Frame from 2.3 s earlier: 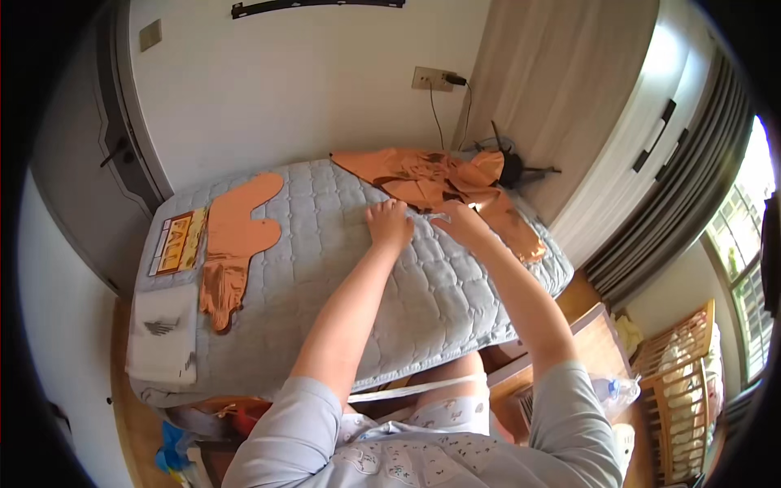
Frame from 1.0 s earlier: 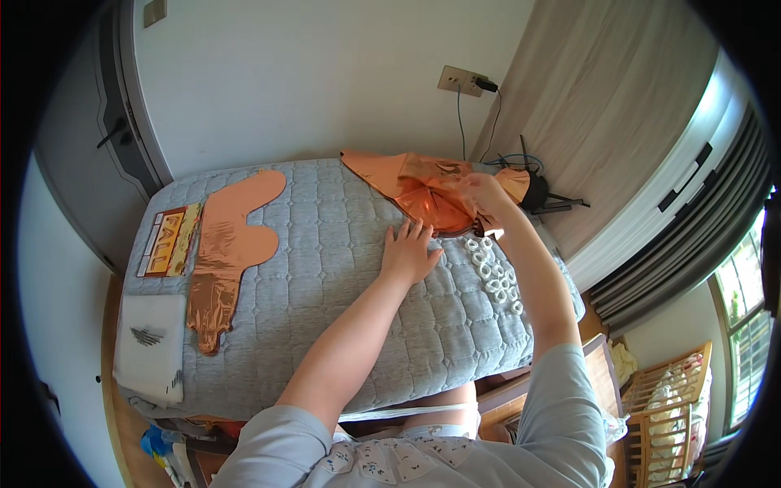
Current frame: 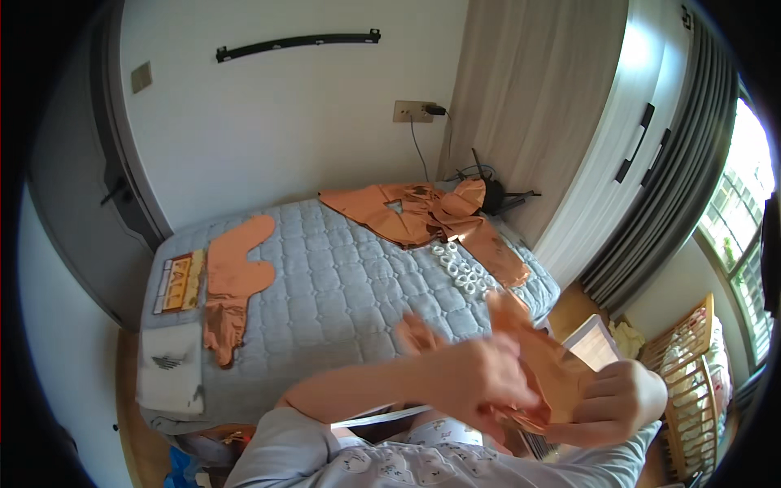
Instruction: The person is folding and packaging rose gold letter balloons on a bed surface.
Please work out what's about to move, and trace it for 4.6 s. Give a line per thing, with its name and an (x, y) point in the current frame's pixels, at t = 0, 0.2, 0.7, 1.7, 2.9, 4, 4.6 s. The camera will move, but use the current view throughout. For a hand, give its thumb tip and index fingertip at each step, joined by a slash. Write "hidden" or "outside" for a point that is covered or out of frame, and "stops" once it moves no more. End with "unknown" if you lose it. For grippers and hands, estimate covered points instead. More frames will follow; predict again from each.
rose gold letter A balloon: (537, 366) (528, 439) (350, 342) (329, 312) (286, 316) stops
rose gold letter L balloon: (228, 274) (228, 274) (228, 274) (228, 274) (238, 271) (347, 315) (346, 314)
left hand: (498, 432)/(536, 379) (454, 442)/(470, 425) (302, 319)/(304, 306) (232, 368)/(197, 346) (234, 372)/(221, 359) (234, 369)/(217, 355) (362, 398)/(359, 374)
right hand: (565, 414)/(545, 413) (570, 405)/(566, 389) (344, 263)/(338, 239) (258, 347)/(249, 329) (310, 215)/(302, 214) (366, 288)/(368, 281) (364, 276)/(377, 268)

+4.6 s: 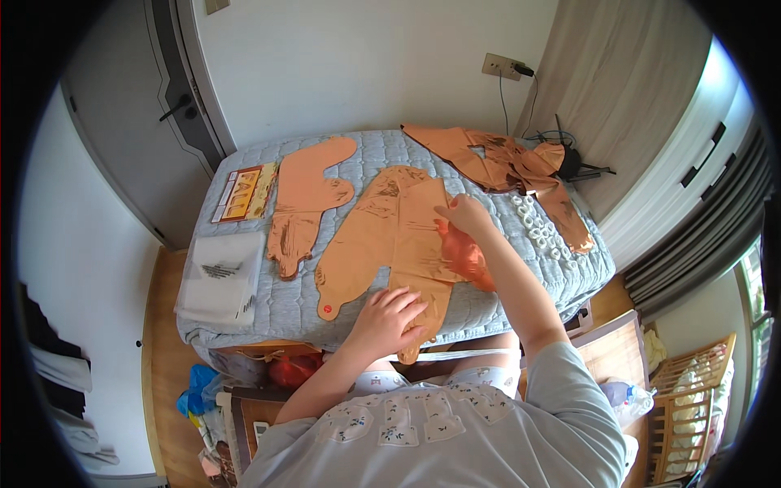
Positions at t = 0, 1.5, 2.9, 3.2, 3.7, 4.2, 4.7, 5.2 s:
rose gold letter L balloon: (421, 244) (418, 217) (425, 221) (420, 220) (418, 217) (424, 211) stops
left hand: (423, 329)/(425, 305) (430, 313)/(427, 288) (406, 287)/(398, 264) (404, 289)/(400, 267) (412, 288)/(401, 260) (411, 290)/(399, 267) (400, 291)/(394, 268) (457, 272)/(460, 254)
right hand: (441, 212)/(454, 206) (434, 177)/(437, 156) (453, 182)/(454, 177) (454, 169)/(452, 168) (458, 186)/(454, 174) (436, 200)/(437, 192) (468, 212)/(466, 199) (586, 254)/(583, 241)

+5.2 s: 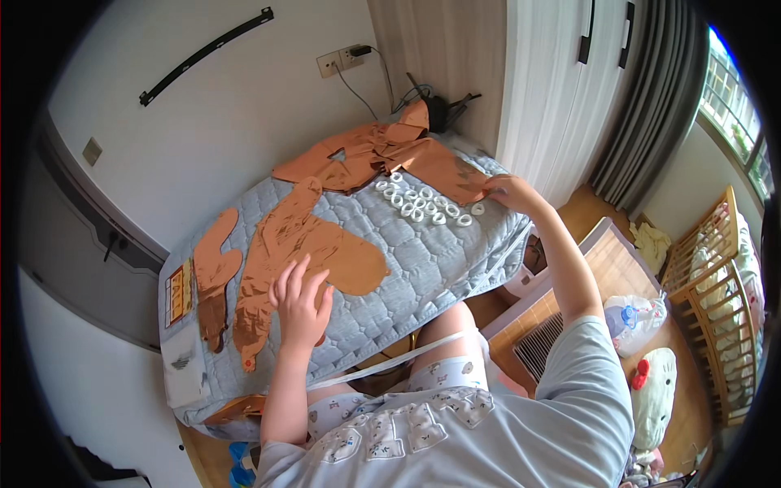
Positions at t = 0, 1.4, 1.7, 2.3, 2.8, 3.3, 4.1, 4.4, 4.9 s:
rose gold letter L balloon: (445, 171) (434, 157) (434, 158) (432, 156) (432, 155) (431, 156) stops
left hand: (327, 291)/(322, 274) (452, 179)/(449, 178) (457, 185)/(453, 181) (453, 189)/(448, 176) (459, 184)/(454, 174) (458, 183)/(453, 172) (455, 181)/(449, 175) (457, 184)/(453, 177) (452, 188)/(451, 185)
right hand: (493, 194)/(482, 183) (473, 177)/(471, 173) (471, 181)/(469, 176) (473, 164)/(474, 166) (472, 167)/(473, 167) (474, 173)/(473, 170) (466, 180)/(465, 177) stops

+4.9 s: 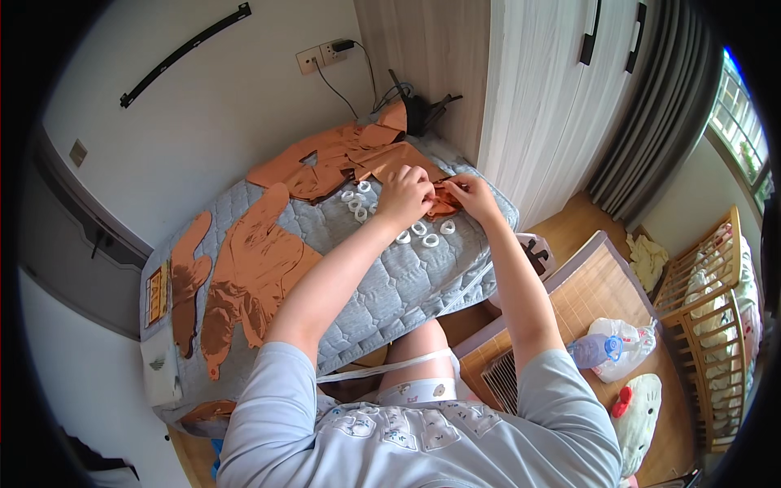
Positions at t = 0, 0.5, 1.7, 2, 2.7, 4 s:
rose gold letter L balloon: (403, 159) (414, 165) (560, 41) (583, 118) (304, 125) (269, 283)
left hand: (429, 200)/(427, 197) (449, 215)/(431, 210) (457, 180)/(429, 141) (459, 241)/(436, 151) (283, 218)/(281, 218) (252, 274)/(248, 259)
right hand: (445, 186)/(446, 185) (429, 135)/(435, 133) unknown

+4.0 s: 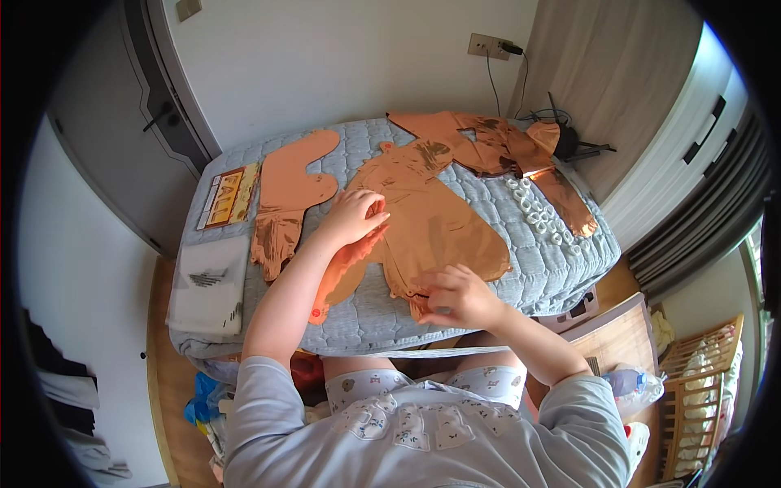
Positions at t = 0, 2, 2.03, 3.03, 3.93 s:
left hand: (385, 216)/(379, 199) (385, 223)/(379, 185) (384, 219)/(376, 183) (381, 250)/(382, 204) (385, 240)/(383, 193)
right hand: (427, 314)/(434, 303) (457, 222)/(449, 208) (457, 222)/(449, 208) unknown

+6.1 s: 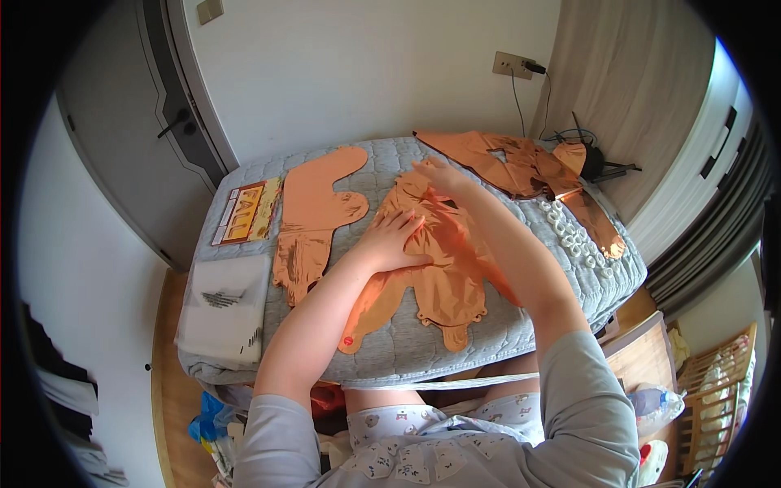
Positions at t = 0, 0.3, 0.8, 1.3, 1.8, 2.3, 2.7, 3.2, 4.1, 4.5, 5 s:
rose gold letter A balloon: (388, 283) (388, 283) (399, 279) (424, 251) (429, 256) (432, 256) (430, 254) (428, 254) (429, 255) (429, 259) (418, 257)
rose gold letter L balloon: (445, 250) (451, 252) (451, 252) (436, 233) (433, 229) (435, 240) (434, 240) (430, 238) (433, 239) (430, 238) (424, 230)
left hand: (432, 263)/(422, 214) (435, 260)/(422, 210) (434, 263)/(421, 211) (427, 257)/(423, 211) (422, 256)/(421, 212) (418, 257)/(419, 211) (418, 258)/(419, 211) (422, 259)/(418, 213) (410, 255)/(419, 213) (416, 256)/(418, 212) (405, 223)/(404, 195)
right hand: (422, 164)/(433, 159) (503, 215)/(517, 212) (510, 222)/(505, 225) (459, 221)/(464, 198) (443, 224)/(452, 194) (434, 216)/(433, 207) (427, 206)/(428, 201) (436, 200)/(432, 193) (442, 225)/(450, 194) (431, 227)/(447, 193) unknown

